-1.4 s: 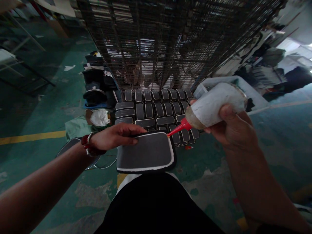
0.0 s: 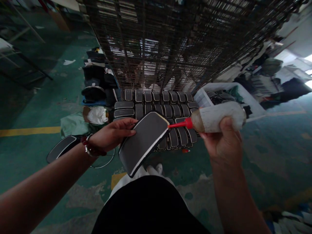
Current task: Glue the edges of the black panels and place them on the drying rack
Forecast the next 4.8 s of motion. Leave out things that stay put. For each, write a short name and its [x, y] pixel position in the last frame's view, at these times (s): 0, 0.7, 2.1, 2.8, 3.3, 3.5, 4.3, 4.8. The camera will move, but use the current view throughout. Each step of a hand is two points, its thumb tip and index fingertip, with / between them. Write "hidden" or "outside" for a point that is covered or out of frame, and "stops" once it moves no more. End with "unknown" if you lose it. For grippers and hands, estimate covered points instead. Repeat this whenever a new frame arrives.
glue bottle with red nozzle: [216, 118] [202, 124] [196, 140] [195, 145] [196, 138] [195, 136] [176, 140] [167, 142]
black panel with white edge: [144, 142] [143, 144] [136, 128] [142, 124] [141, 126] [141, 126] [136, 125] [147, 117]
left hand: [136, 133]/[141, 125] [140, 131]/[142, 124] [125, 120]/[130, 113] [126, 121]/[130, 116] [127, 123]/[130, 117] [127, 123]/[130, 117] [127, 126]/[125, 124] [145, 125]/[143, 124]
right hand: [227, 117]/[219, 114] [208, 123]/[204, 119] [203, 145]/[198, 125] [197, 153]/[203, 132] [197, 145]/[202, 126] [195, 143]/[201, 125] unknown

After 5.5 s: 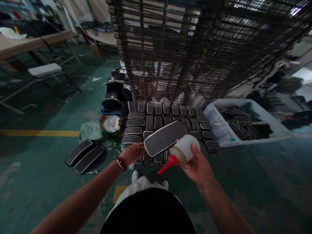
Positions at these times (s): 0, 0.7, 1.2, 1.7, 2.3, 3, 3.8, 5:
glue bottle with red nozzle: [184, 150] [212, 132] [222, 125] [221, 129] [215, 135] [203, 143] [195, 152] [188, 136]
black panel with white edge: [165, 138] [153, 139] [155, 146] [156, 146] [154, 148] [152, 151] [150, 144] [160, 146]
left hand: [143, 146]/[145, 143] [146, 140]/[153, 126] [146, 145]/[156, 135] [148, 146]/[156, 139] [150, 145]/[157, 138] [150, 142]/[158, 136] [148, 134]/[155, 131] [156, 138]/[161, 133]
right hand: [191, 144]/[185, 140] [221, 129]/[209, 123] [230, 127]/[225, 115] [230, 129]/[223, 124] [222, 135]/[219, 127] [208, 144]/[206, 132] [200, 160]/[198, 139] [189, 138]/[193, 130]

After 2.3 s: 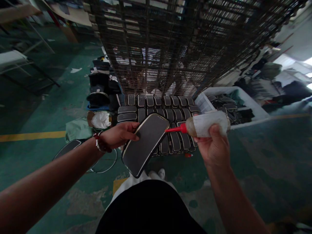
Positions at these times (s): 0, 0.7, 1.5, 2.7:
glue bottle with red nozzle: [207, 124] [195, 134] [187, 144] [180, 127]
black panel with white edge: [145, 143] [143, 146] [141, 139] [152, 140]
left hand: [140, 141]/[148, 132] [141, 137]/[149, 130] [138, 128]/[146, 125] [148, 132]/[152, 127]
right hand: [214, 124]/[210, 115] [200, 135]/[198, 122] [192, 152]/[190, 130] [181, 130]/[184, 121]

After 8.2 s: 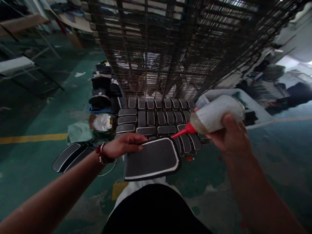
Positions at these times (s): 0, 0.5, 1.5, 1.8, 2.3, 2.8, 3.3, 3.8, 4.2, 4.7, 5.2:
glue bottle with red nozzle: [216, 114] [218, 121] [210, 120] [209, 121] [210, 125] [213, 130] [212, 123] [203, 127] [196, 132] [189, 140] [185, 143]
black panel with white edge: [152, 159] [147, 162] [142, 162] [142, 162] [143, 158] [143, 151] [146, 146] [145, 148] [144, 149] [143, 146] [140, 140]
left hand: [144, 150]/[149, 148] [141, 150]/[146, 149] [136, 149]/[142, 148] [136, 150]/[142, 148] [136, 147]/[141, 146] [134, 142]/[139, 140] [137, 140]/[139, 134] [139, 138]/[139, 131] [140, 134]/[141, 130] [140, 132]/[139, 127] [135, 128]/[135, 124]
right hand: [226, 114]/[213, 103] [230, 121]/[218, 103] [221, 122]/[213, 103] [218, 122]/[210, 105] [220, 127]/[211, 110] [224, 131]/[214, 117] [221, 121]/[214, 120] [211, 126]/[204, 123] [201, 131]/[197, 123] [194, 142]/[191, 130] [190, 146]/[186, 132]

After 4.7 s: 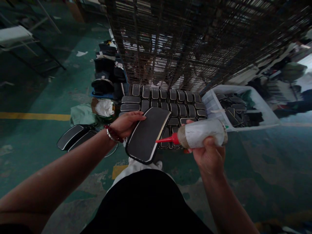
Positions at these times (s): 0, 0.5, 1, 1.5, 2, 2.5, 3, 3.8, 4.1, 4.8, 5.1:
glue bottle with red nozzle: [201, 134] [196, 137] [206, 133] [203, 138] [206, 136] [200, 128] [188, 133] [171, 139] [176, 138] [226, 124] [231, 123]
black panel with white edge: [148, 135] [145, 128] [145, 125] [148, 123] [146, 125] [141, 121] [139, 119] [162, 122] [156, 126] [146, 134] [149, 140]
left hand: [146, 120]/[146, 115] [141, 115]/[141, 112] [134, 119]/[137, 114] [135, 122]/[136, 117] [134, 123]/[134, 118] [130, 122]/[127, 119] [134, 124]/[131, 123] [161, 133]/[161, 134] [133, 126]/[135, 125] [135, 129]/[143, 117] [137, 131]/[146, 121]
right hand: [208, 137]/[204, 123] [203, 140]/[197, 125] [214, 136]/[210, 120] [210, 143]/[208, 126] [210, 141]/[214, 125] [213, 125]/[203, 118] unknown

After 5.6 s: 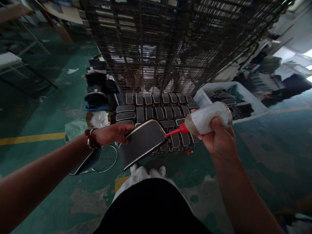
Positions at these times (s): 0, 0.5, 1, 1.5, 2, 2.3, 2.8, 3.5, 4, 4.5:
glue bottle with red nozzle: [207, 119] [206, 119] [206, 122] [206, 126] [200, 132] [196, 135] [190, 140] [184, 146] [172, 137] [181, 119]
black panel with white edge: [142, 142] [143, 144] [143, 144] [143, 145] [145, 146] [145, 147] [144, 145] [141, 138] [141, 131] [151, 137]
left hand: [129, 136]/[138, 125] [130, 145]/[141, 136] [130, 147]/[142, 138] [132, 147]/[144, 137] [137, 145]/[146, 135] [139, 143]/[148, 133] [140, 138]/[149, 131] [137, 130]/[144, 126] [137, 127]/[140, 120] [146, 136]/[152, 126]
right hand: [215, 118]/[210, 108] [211, 122]/[210, 113] [212, 122]/[208, 117] [213, 124]/[208, 117] [206, 131]/[204, 122] [201, 134]/[200, 126] [195, 141]/[194, 129] [188, 151]/[187, 132] [180, 131]/[174, 129] [181, 119]/[187, 113]

